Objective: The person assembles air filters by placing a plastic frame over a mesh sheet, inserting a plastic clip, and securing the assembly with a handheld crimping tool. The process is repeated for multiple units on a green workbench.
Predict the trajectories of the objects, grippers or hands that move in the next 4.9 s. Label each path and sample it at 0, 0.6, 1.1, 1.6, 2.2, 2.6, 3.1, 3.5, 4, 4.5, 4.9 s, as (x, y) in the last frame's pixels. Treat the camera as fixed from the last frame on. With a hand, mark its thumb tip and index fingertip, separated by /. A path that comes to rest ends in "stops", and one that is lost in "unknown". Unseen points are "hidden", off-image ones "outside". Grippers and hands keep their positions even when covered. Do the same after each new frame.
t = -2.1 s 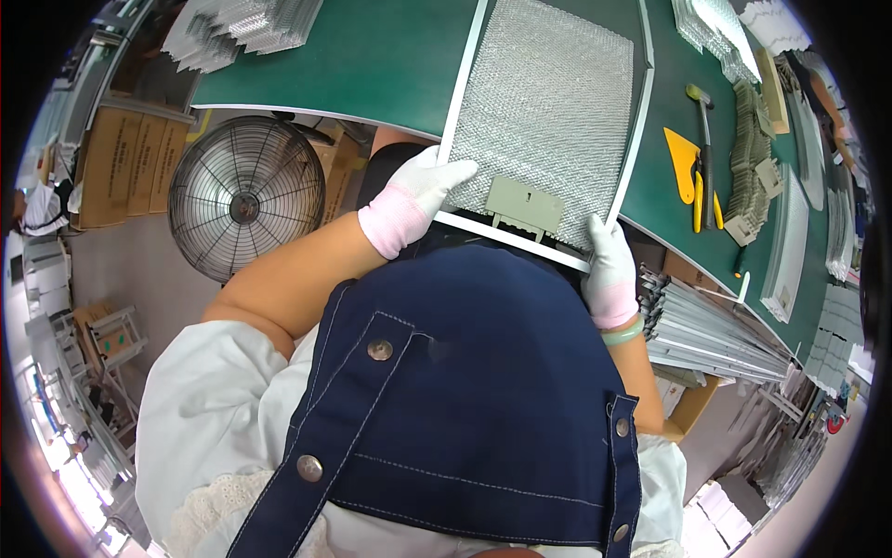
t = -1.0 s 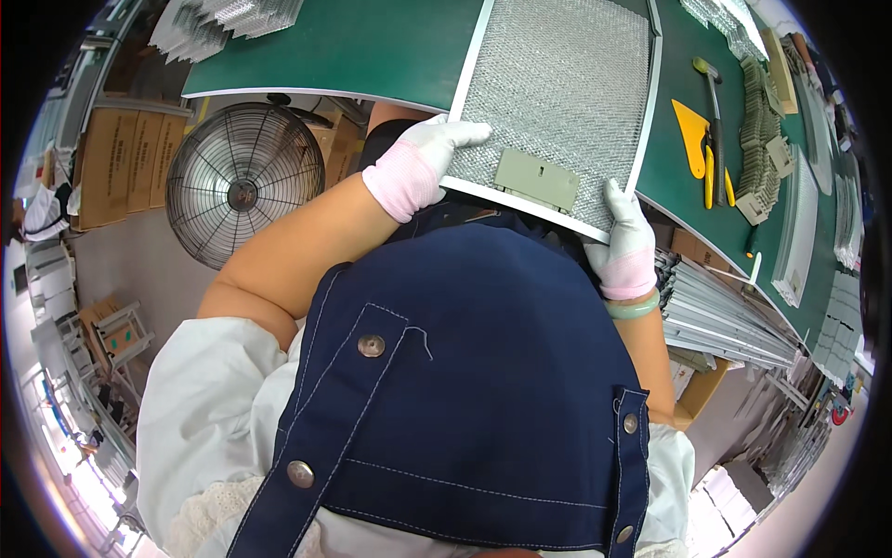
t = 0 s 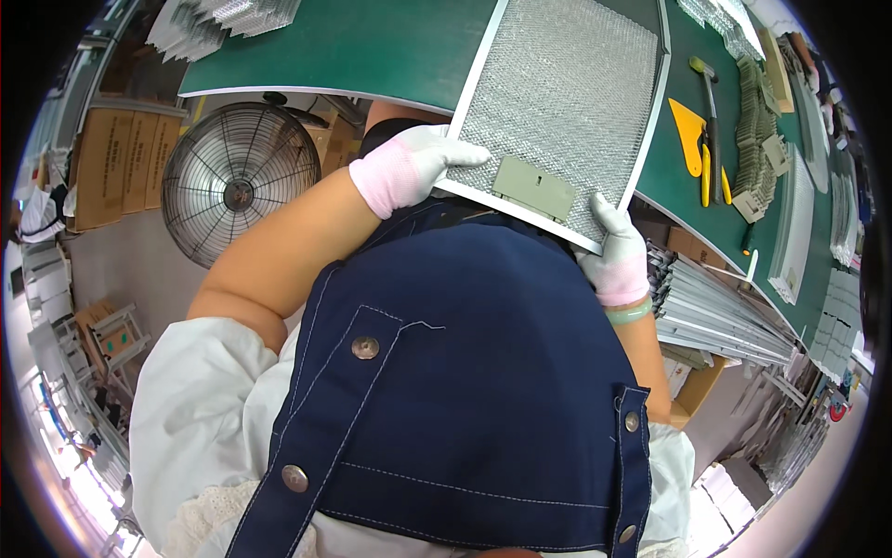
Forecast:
framed metal mesh filter: (557, 105) (562, 102) (563, 116) (574, 70) (642, 60) (628, 248) (582, 205) (581, 186) (567, 190) (563, 181) (544, 176)
left hand: (484, 151)/(500, 155) (490, 142)/(502, 141) (483, 150)/(495, 156) (508, 27)/(514, 21) (528, 73)/(543, 76) (678, 222)/(760, 161) (708, 188)/(691, 150) (660, 126)/(627, 94) (652, 127)/(610, 97) (596, 73)/(564, 46) (568, 64)/(545, 55)
right hand: (600, 199)/(593, 182) (605, 191)/(595, 181) (625, 192)/(608, 185) (637, 205)/(633, 168) (753, 219)/(739, 178) (731, 239)/(717, 205) (725, 197)/(746, 219) (722, 185)/(738, 202) (673, 132)/(686, 138) (651, 96)/(666, 105) (609, 84)/(634, 98)

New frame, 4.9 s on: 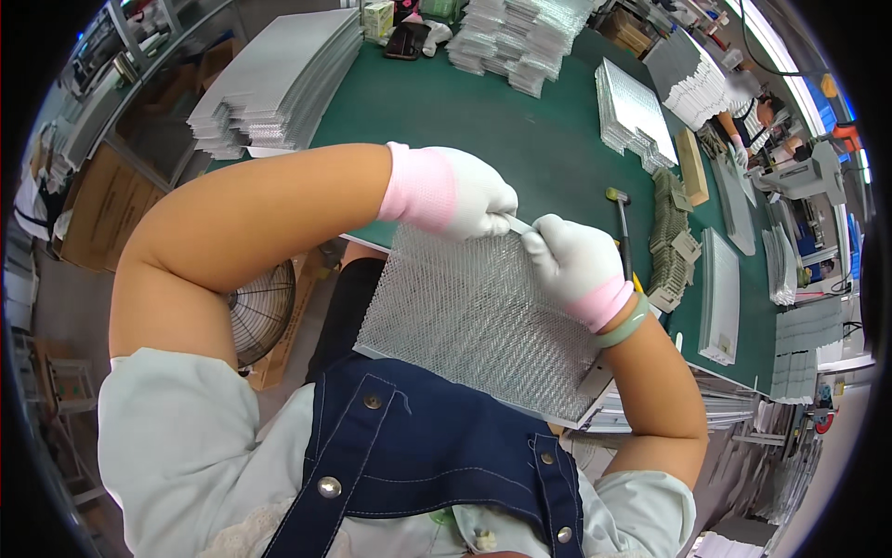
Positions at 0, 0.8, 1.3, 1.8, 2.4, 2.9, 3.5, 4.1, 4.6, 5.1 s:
framed metal mesh filter: (481, 307) (471, 303) (467, 309) (464, 308) (462, 319) (564, 168) (543, 284) (520, 316) (564, 260) (598, 156)
left hand: (497, 230)/(484, 222) (470, 226)/(456, 208) (460, 228)/(446, 217) (438, 220)/(433, 214) (436, 263)/(451, 193) (503, 160)/(503, 149) (469, 215)/(487, 200) (469, 218)/(482, 209) (473, 205)/(478, 199) (487, 191)/(487, 180)
right hand: (526, 239)/(545, 244) (501, 231)/(525, 237) (483, 229)/(503, 235) (477, 227)/(499, 234) (480, 238)/(504, 247) (672, 151)/(661, 167) (565, 245)/(557, 228) (561, 249)/(548, 235) (550, 248)/(549, 230) (551, 244)/(551, 231)

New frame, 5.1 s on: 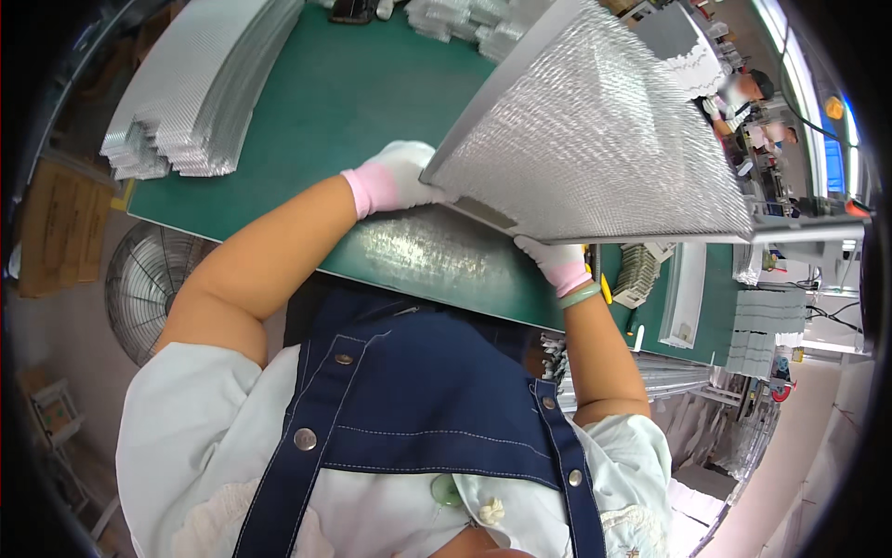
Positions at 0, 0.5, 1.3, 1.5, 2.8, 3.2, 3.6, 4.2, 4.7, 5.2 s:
framed metal mesh filter: (578, 153) (578, 134) (579, 132) (587, 132) (570, 292) (553, 312) (563, 307) (575, 310) (574, 317) (565, 312)
left hand: (448, 195)/(448, 178) (623, 46)/(613, 40) (585, 51)/(580, 28) (586, 51)/(581, 32) (592, 234)/(592, 213) (639, 271)/(650, 243) (602, 262)/(592, 242) (610, 236)/(621, 198) (631, 254)/(642, 212) (597, 258)/(616, 215)
right hand: (517, 243)/(517, 227) (667, 167)/(663, 139) (674, 147)/(718, 110) (675, 151)/(705, 112) (645, 281)/(651, 259) (641, 282)/(646, 259) (636, 286)/(641, 260) (642, 261)/(646, 271) (643, 270)/(647, 279) (635, 277)/(643, 275)

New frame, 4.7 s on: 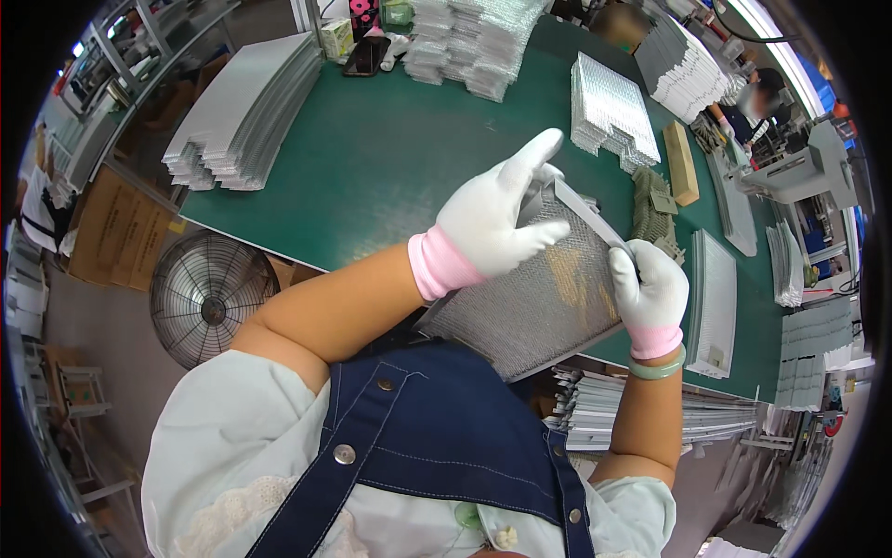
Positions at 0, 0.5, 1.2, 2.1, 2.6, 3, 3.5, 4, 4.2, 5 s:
framed metal mesh filter: (527, 300) (522, 299) (520, 306) (508, 314) (507, 320) (515, 317) (532, 307) (488, 146) (485, 146) (498, 127)
small mallet with black grip: (581, 215) (581, 215) (581, 215) (581, 215) (581, 215) (581, 215) (581, 215) (581, 215) (594, 241) (655, 253)
left hand: (566, 216)/(568, 170) (539, 231)/(557, 188) (557, 235)/(566, 183) (524, 252)/(551, 228) (522, 266)/(553, 236) (527, 249)/(544, 203) (528, 269)/(521, 196) (555, 297)/(555, 233) (576, 286)/(557, 241) (562, 267)/(546, 233)
right hand: (609, 249)/(626, 266) (603, 259)/(620, 262) (573, 234)/(595, 222) (552, 255)/(568, 219) (560, 265)/(569, 230) (553, 247)/(564, 217) (576, 252)/(588, 221) (540, 290)/(543, 245) (569, 239)/(589, 233) (687, 285)/(666, 246)

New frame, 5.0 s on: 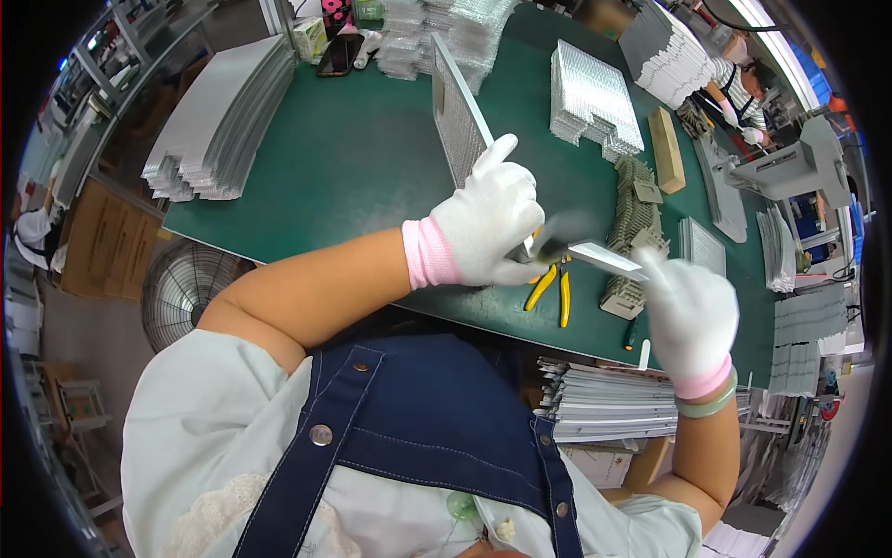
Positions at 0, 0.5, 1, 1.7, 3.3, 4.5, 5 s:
framed metal mesh filter: (463, 128) (466, 125) (479, 128) (488, 138) (488, 137) (514, 373) (533, 356)
small mallet with black grip: (620, 265) (596, 231) (574, 251) stops
orange power screwdriver with gray screw feeder: hidden hidden (803, 122) (749, 171) (719, 116) (662, 227) (653, 226)
left hand: (534, 269)/(516, 235) (534, 275)/(520, 241) (550, 275)/(554, 239) (587, 267)/(592, 238) (561, 260)/(573, 233) (466, 372)/(457, 360) (480, 351)/(475, 338)
right hand: (666, 285)/(641, 247) (594, 260)/(606, 234) unknown

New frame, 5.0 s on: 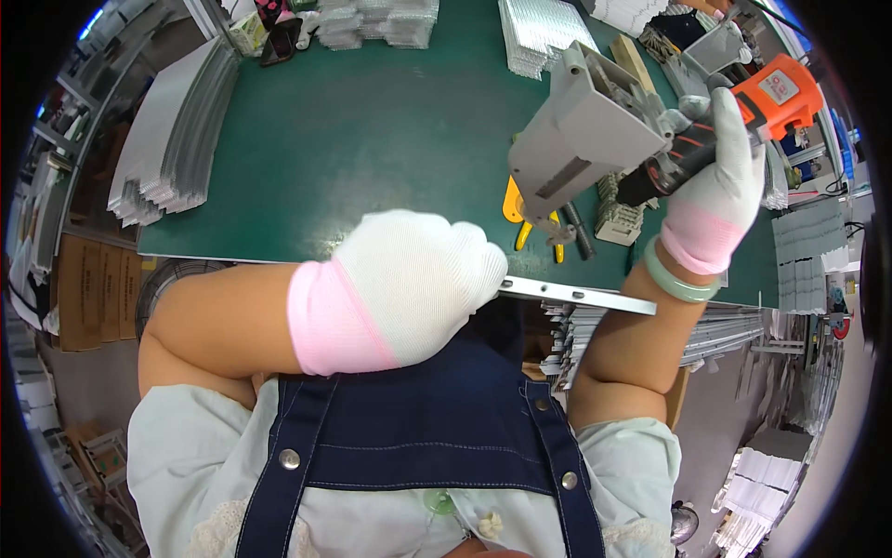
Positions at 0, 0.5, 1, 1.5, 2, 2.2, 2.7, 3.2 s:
framed metal mesh filter: (530, 287) (533, 271) (532, 274) (523, 277) (526, 268) (537, 264) (657, 137) (701, 215)
orange power screwdriver with gray screw feeder: (634, 133) (668, 97) (705, 56) (696, 100) (626, 53) (707, 29) (777, 69) (777, 69)
left hand: (470, 292)/(461, 277) (524, 226)/(496, 210) (516, 238)/(516, 212) (530, 235)/(514, 214) (523, 224)/(518, 202) (491, 209)/(498, 185) (557, 305)/(624, 260) (387, 249)/(399, 206)

